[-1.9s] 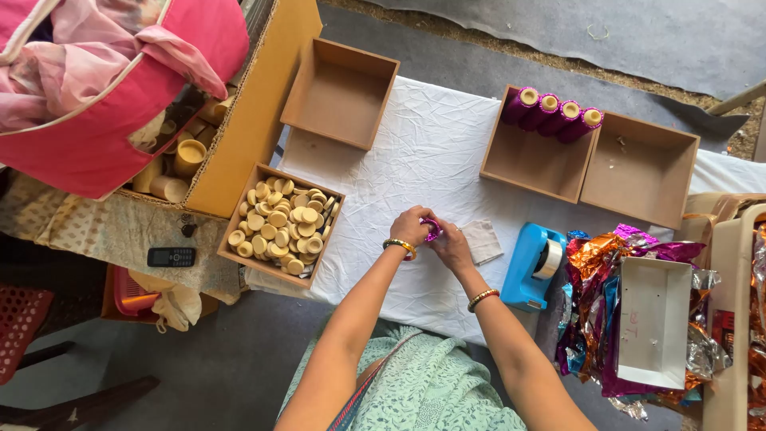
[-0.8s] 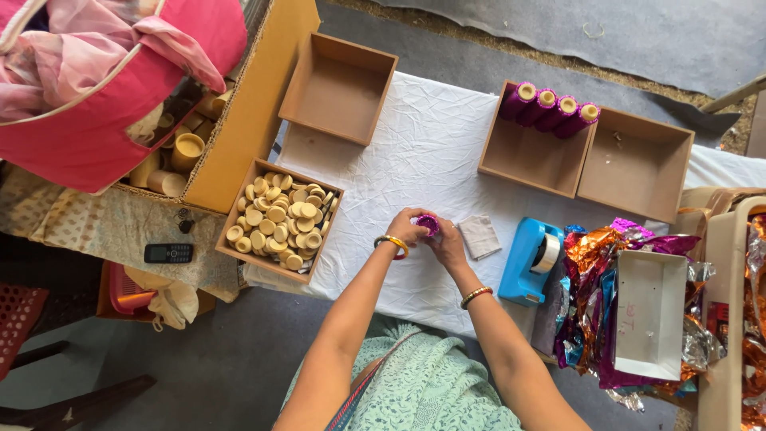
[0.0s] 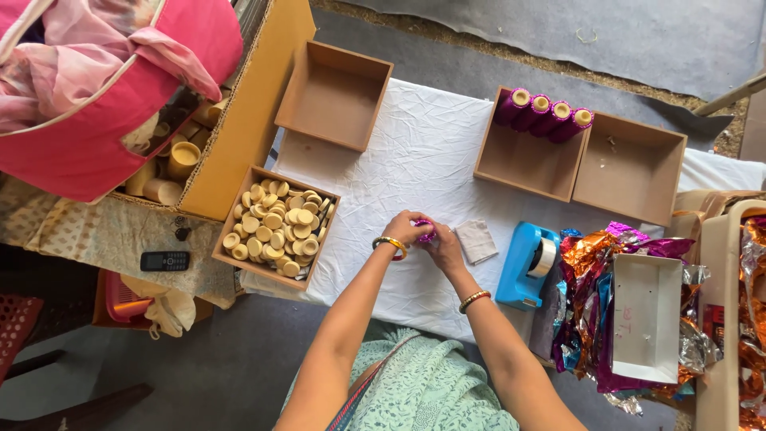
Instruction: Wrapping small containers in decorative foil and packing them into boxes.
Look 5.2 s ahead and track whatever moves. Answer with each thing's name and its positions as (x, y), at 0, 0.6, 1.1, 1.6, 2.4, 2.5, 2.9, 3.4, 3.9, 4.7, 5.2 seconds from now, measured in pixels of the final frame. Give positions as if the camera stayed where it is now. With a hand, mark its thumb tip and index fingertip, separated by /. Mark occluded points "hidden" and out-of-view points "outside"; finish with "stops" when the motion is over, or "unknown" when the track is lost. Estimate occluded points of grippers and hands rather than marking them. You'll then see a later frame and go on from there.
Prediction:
purple foil-wrapped container: (425, 232) (424, 230) (427, 222) (429, 219) (429, 218) (429, 217) (426, 218) (427, 217) (467, 197) (478, 186) (479, 186)
left hand: (431, 229)/(428, 221) (423, 229)/(428, 217) (392, 254)/(390, 239) (386, 258)/(386, 251) (306, 226)/(303, 212) (307, 220)/(306, 201) (312, 220)/(310, 200) stops
right hand: (417, 245)/(423, 217) (418, 242)/(424, 220) (425, 234)/(428, 209) (424, 231)/(431, 208) (429, 236)/(434, 201) (437, 233)/(442, 200) (420, 237)/(433, 195) (425, 232)/(423, 204) (458, 205)/(470, 183) (470, 195)/(483, 174) (471, 198)/(480, 174)

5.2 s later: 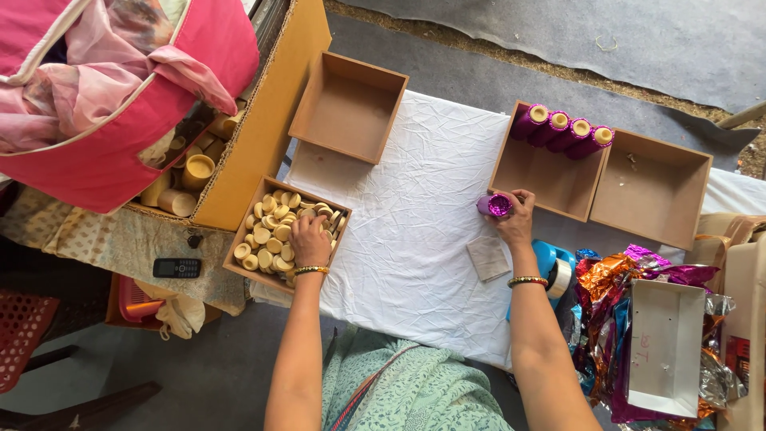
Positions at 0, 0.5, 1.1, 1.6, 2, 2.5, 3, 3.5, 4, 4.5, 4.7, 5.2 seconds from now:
round wooden lid: hidden hidden hidden (396, 246) hidden hidden hidden hidden (420, 258) hidden hidden hidden
small off-white cloth: (487, 257) (487, 257) (487, 257) (484, 250) (477, 253) (416, 254) (416, 256) (415, 256) (428, 266) (429, 254) stops
left hand: (325, 231)/(324, 217) (324, 232)/(325, 218) (322, 226)/(316, 215) (396, 246)/(398, 237) (424, 259)/(430, 250) (409, 255)/(415, 242) (412, 260)/(419, 247) (412, 260)/(418, 247) (423, 260)/(420, 254) (429, 252)/(424, 250) (429, 254)/(427, 251) (430, 249)/(426, 245)
right hand: (486, 217)/(496, 193) (486, 217)/(504, 184) (467, 259)/(485, 235) (489, 258)/(483, 243) (485, 262)/(480, 244) (425, 262)/(420, 249) (421, 264)/(417, 255) (426, 264)/(418, 256) (435, 268)/(434, 252) (432, 252)/(430, 237) (433, 251)/(426, 246) (436, 255)/(433, 242)

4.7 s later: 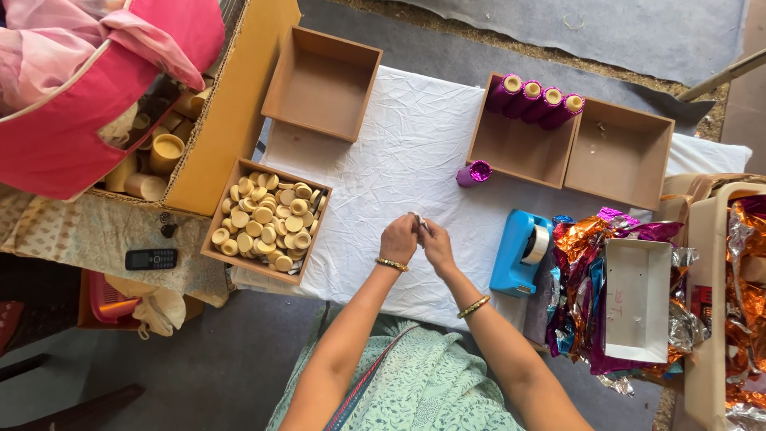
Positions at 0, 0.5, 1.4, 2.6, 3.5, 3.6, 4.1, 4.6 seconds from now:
small off-white cloth: (418, 221) (418, 220) (417, 219) (404, 223) (403, 231) (403, 232) (401, 237) (404, 226)
left hand: (415, 227)/(413, 223) (415, 222)/(411, 217) (411, 222)/(409, 217) (397, 214)/(415, 210) (377, 214)/(410, 211) stops
right hand: (419, 225)/(411, 220) (422, 227)/(418, 214) (423, 226)/(415, 210) (407, 236)/(403, 216) (421, 236)/(403, 224) (412, 233)/(403, 220) (414, 239)/(402, 234) (416, 230)/(406, 217)

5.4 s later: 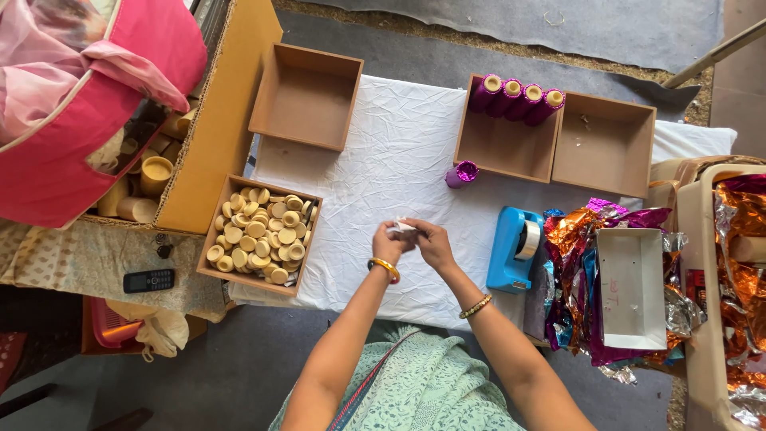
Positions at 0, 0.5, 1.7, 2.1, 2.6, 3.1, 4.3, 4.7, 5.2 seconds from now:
round wooden lid: (393, 232) (390, 226) (412, 227) (414, 225) (416, 223) (407, 231) hidden hidden hidden
small off-white cloth: (403, 227) (407, 227) (425, 223) (427, 222) (430, 220) (434, 223) (418, 246) (420, 250) (416, 229)
left hand: (410, 237)/(398, 223) (403, 227)/(395, 215) (415, 224)/(409, 219) (420, 221)/(416, 215) (422, 226)/(415, 222) (394, 222)/(412, 218) (409, 230)/(420, 221) (409, 224)/(420, 215) (399, 218)/(420, 212)
right hand: (417, 235)/(403, 220) (414, 231)/(407, 217) (432, 231)/(425, 214) (432, 228)/(430, 211) (431, 229)/(429, 211) (440, 230)/(436, 215) (429, 247)/(418, 240) (418, 242)/(414, 242) (415, 243)/(408, 227)

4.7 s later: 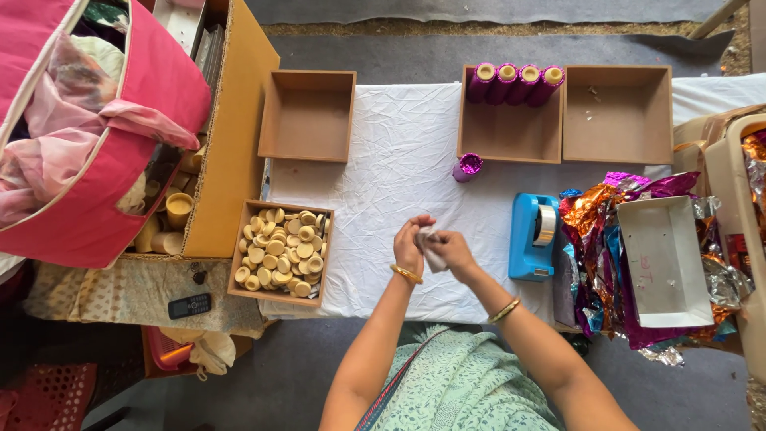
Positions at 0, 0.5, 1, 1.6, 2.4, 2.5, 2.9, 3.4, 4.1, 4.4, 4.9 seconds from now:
small off-white cloth: (431, 250) (418, 231) (440, 218) (437, 224) (422, 236) (427, 236) (441, 234) (437, 246) (447, 233) (428, 212) (423, 210)
left hand: (414, 227)/(424, 216) (405, 222)/(426, 213) (420, 232)/(415, 217) (430, 245)/(420, 224) (425, 244)/(421, 231) (420, 244)/(423, 230) (432, 244)/(421, 229) (417, 235)/(420, 221) (422, 234)/(423, 216) stops
right hand: (427, 243)/(424, 243) (420, 245)/(410, 230) (450, 222)/(442, 210) (447, 233)/(440, 224) (428, 239)/(427, 236) (432, 240)/(430, 235) (442, 236)/(440, 226) (437, 244)/(440, 241) (447, 236)/(448, 234) (436, 222)/(430, 214) (432, 218)/(425, 212)

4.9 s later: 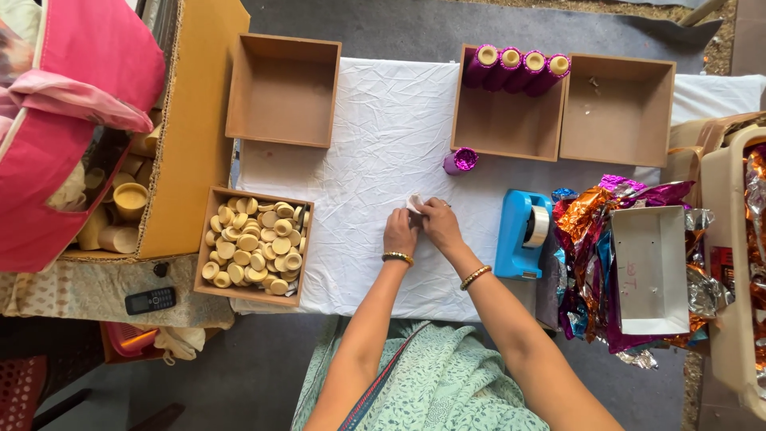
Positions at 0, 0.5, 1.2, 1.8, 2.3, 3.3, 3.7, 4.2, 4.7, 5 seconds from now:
small off-white cloth: (415, 205) (424, 204) (417, 206) (448, 227) (449, 228) (446, 227) (428, 212) (431, 217) (418, 206) (443, 221)
left hand: (417, 227)/(411, 214) (419, 228)/(410, 213) (418, 227)/(415, 213) (423, 349)/(457, 342) (372, 317)/(369, 316) (400, 262)/(399, 252) (428, 231)/(412, 217) (414, 230)/(419, 215) (421, 231)/(415, 216) (417, 235)/(420, 216)
right hand: (425, 214)/(417, 208) (430, 213)/(424, 203) (426, 216)/(418, 208) (451, 230)/(450, 220) (451, 232)/(448, 221) (448, 233)/(447, 221) (433, 223)/(427, 211) (433, 228)/(427, 213) (426, 217)/(417, 206) (446, 234)/(443, 224)

